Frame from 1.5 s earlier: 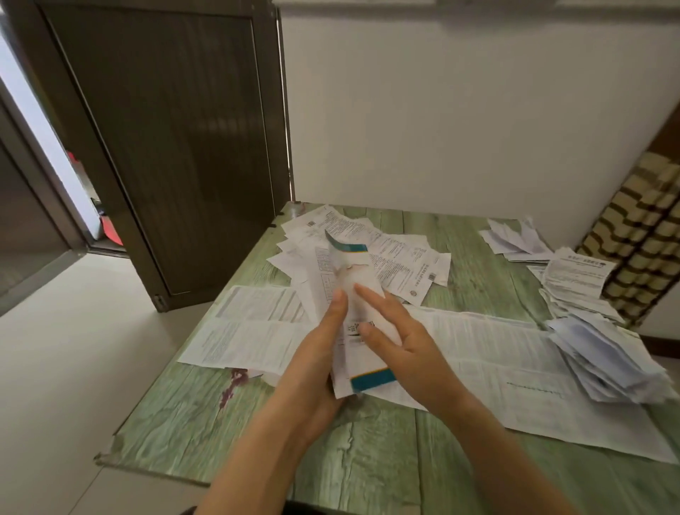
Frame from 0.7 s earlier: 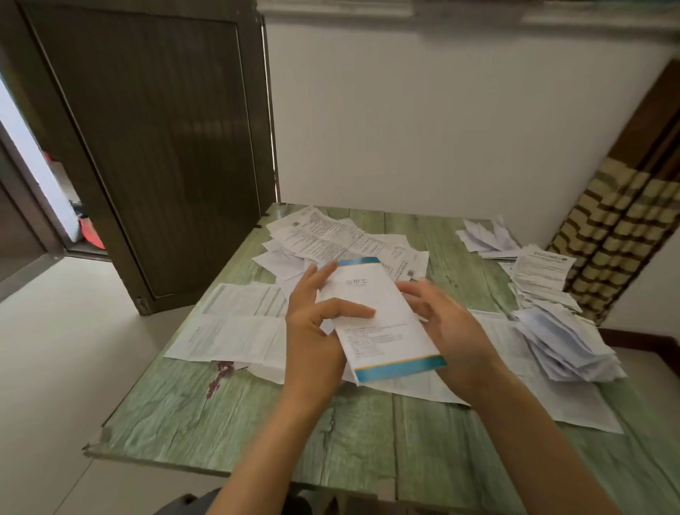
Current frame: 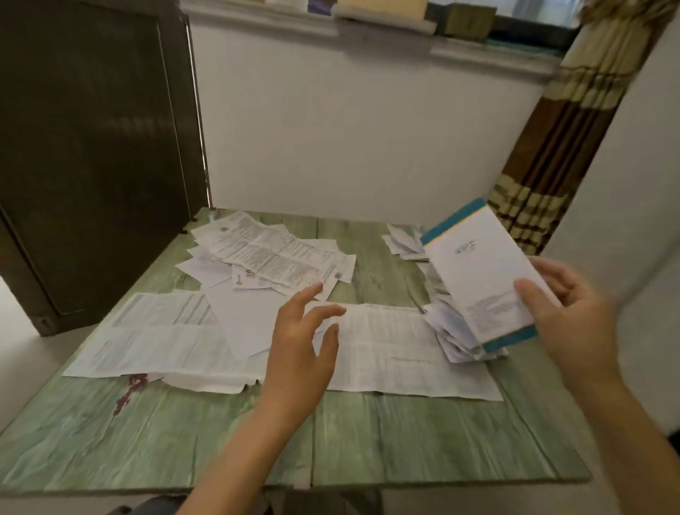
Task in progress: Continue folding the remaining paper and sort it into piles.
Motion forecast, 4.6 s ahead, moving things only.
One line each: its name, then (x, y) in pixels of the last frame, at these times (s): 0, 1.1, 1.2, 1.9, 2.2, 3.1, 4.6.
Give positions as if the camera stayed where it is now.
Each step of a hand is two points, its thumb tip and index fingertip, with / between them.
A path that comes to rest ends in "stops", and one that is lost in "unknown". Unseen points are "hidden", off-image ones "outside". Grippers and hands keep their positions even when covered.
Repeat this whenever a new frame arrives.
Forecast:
white booklet with teal edges: (487, 274) (467, 342) stops
small printed paper leaflet: (246, 316) (265, 317) (260, 317) (248, 304) (255, 314) (265, 338) (256, 337)
left hand: (334, 325)/(344, 311) (302, 341)/(270, 302) (294, 341)/(255, 300) (215, 318)/(237, 306) (231, 310)/(238, 306) (274, 337)/(276, 335) (249, 325)/(255, 330)
right hand: (524, 275)/(525, 255) (352, 333)/(344, 332) (317, 334)/(308, 327) (310, 339)/(291, 296) (289, 322)/(285, 308) (304, 300)/(285, 313) (295, 315)/(288, 326)

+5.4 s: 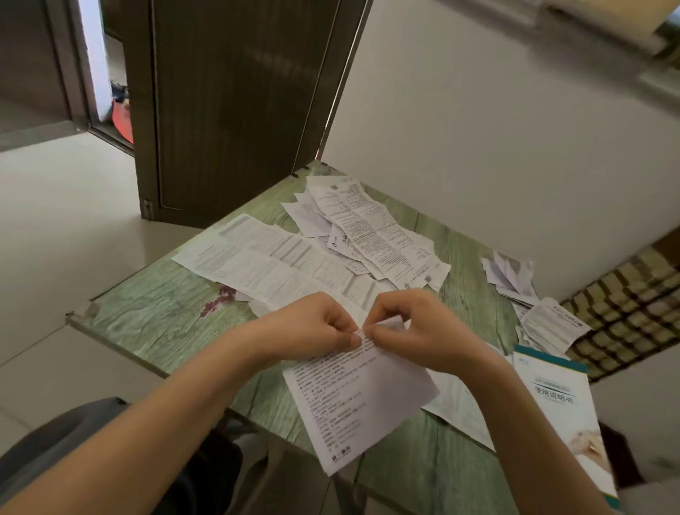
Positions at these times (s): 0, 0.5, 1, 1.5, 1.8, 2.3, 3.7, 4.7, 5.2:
small printed paper leaflet: (359, 391) (350, 395) (378, 362) (391, 327) (370, 331) (362, 322) (355, 308) (370, 293) (352, 322)
left hand: (360, 339)/(351, 357) (353, 339)/(346, 360) (339, 315)/(346, 335) (354, 248)/(353, 271) (399, 301)/(394, 304) (380, 301)/(387, 305) (340, 267)/(342, 258) (358, 266)/(356, 277) (358, 295)/(352, 289)
right hand: (367, 329)/(368, 336) (357, 325)/(361, 335) (398, 306)/(402, 315) (422, 291)/(418, 295) (393, 288)/(388, 292) (388, 287)/(393, 272) (383, 302)/(382, 298) (392, 287)/(382, 279) (377, 291)/(371, 294)

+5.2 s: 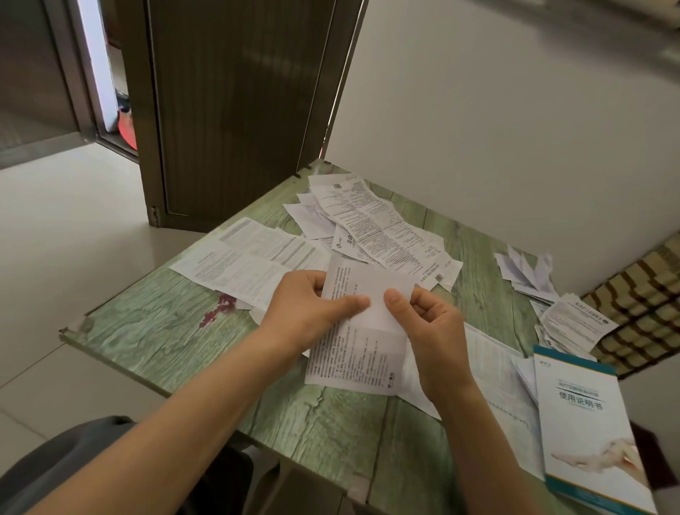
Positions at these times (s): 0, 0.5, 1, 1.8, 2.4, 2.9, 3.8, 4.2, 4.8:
small printed paper leaflet: (361, 327) (357, 337) (369, 359) (360, 356) (369, 325) (356, 329) (356, 335) (367, 336) (411, 321)
left hand: (367, 299)/(361, 292) (350, 293)/(353, 308) (348, 392)/(352, 375) (344, 339)/(336, 292) (345, 309)/(351, 321) (319, 290)/(339, 298) (349, 327)/(356, 310) (356, 285)/(349, 310) (371, 304)/(381, 308)
right hand: (387, 293)/(381, 297) (384, 301)/(374, 314) (378, 313)/(385, 341) (378, 311)/(389, 339) (396, 292)/(385, 298) (369, 325)/(359, 322) (369, 316)/(365, 315) (378, 309)/(374, 315) (437, 294)/(434, 295)

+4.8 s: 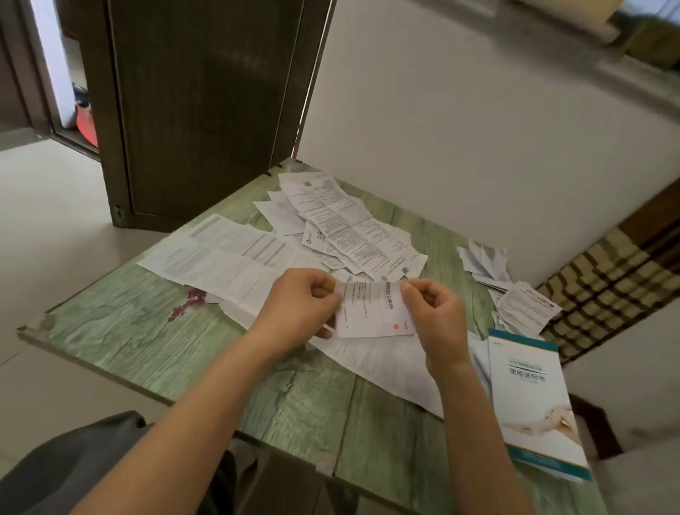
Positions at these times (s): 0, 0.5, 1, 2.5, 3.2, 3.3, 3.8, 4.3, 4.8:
small printed paper leaflet: (373, 309) (460, 278) (453, 282) stops
creased text sheet with blank back: (351, 228) (351, 228) (352, 224) (326, 178) (334, 285) (344, 270) (343, 251) (330, 257) (318, 266)
left hand: (336, 295)/(345, 298) (369, 299)/(384, 288) (347, 281)/(364, 278) (306, 198)/(297, 207) (328, 206)/(325, 197) (313, 190)/(306, 179) (315, 237)/(317, 240) (297, 240)/(307, 240) (281, 240)/(299, 238)
right hand: (399, 284)/(395, 285) (493, 288)/(493, 280) (422, 268)/(431, 254) (364, 246)/(347, 239) (313, 254)/(330, 232) (334, 248)/(348, 235) (374, 226)/(356, 232) (361, 241)/(360, 243) (338, 271)/(331, 253)

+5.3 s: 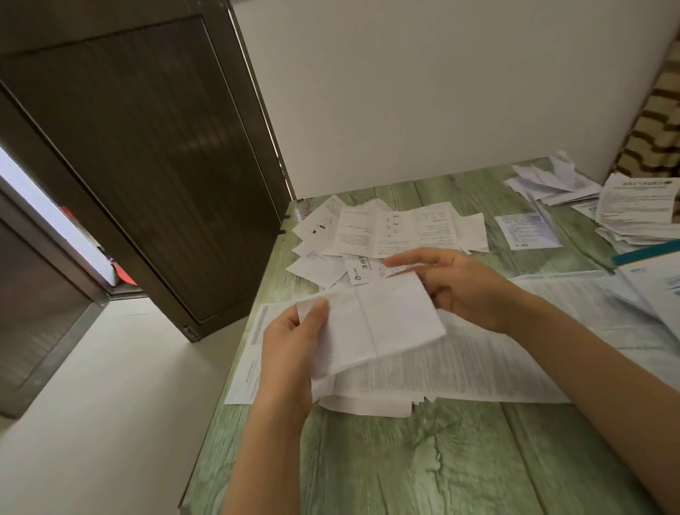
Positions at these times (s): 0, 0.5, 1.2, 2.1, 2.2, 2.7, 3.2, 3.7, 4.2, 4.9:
creased text sheet with blank back: (372, 324) (400, 359) (378, 350) (424, 325) (420, 321) (407, 315) (395, 313) (390, 328) (393, 334) (400, 304)
left hand: (329, 300)/(337, 305) (366, 308)/(370, 317) (326, 301)/(340, 308) (381, 281)/(402, 278) (374, 277)/(410, 283) (391, 300)/(408, 302) (405, 315)/(396, 301) (395, 294)/(387, 295) (383, 290)/(379, 299) (361, 279)/(383, 282)
right hand: (413, 285)/(384, 275) (381, 320)/(381, 324) (401, 307)/(406, 318) (388, 280)/(381, 291) (391, 272)/(390, 283) (382, 271)/(391, 273) (390, 263)/(390, 274) (385, 266)/(388, 287) (377, 279)/(387, 292) (405, 250)/(416, 272)

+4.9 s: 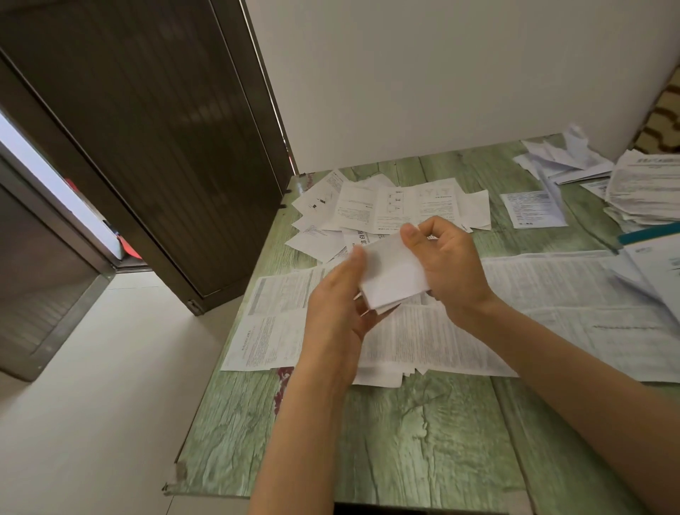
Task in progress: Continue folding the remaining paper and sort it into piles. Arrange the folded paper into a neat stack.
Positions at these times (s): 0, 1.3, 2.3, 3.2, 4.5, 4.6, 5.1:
creased text sheet with blank back: (391, 272) (533, 209) (540, 206) stops
instruction sheet with diagrams and black dots: (394, 207) (394, 207) (394, 207) (370, 215) (389, 295) (392, 294) (379, 253)
left hand: (356, 250)/(379, 254) (426, 264)/(436, 255) (378, 259)/(391, 249) (371, 246)/(338, 229) (348, 273)/(348, 267) (351, 276)/(351, 269) (353, 290)/(360, 262)
right hand: (403, 223)/(413, 244) (537, 214)/(537, 218) (416, 246)/(413, 229) (423, 212)/(423, 201) (420, 265)/(414, 262) (421, 272)/(410, 259) (414, 255)/(398, 252)

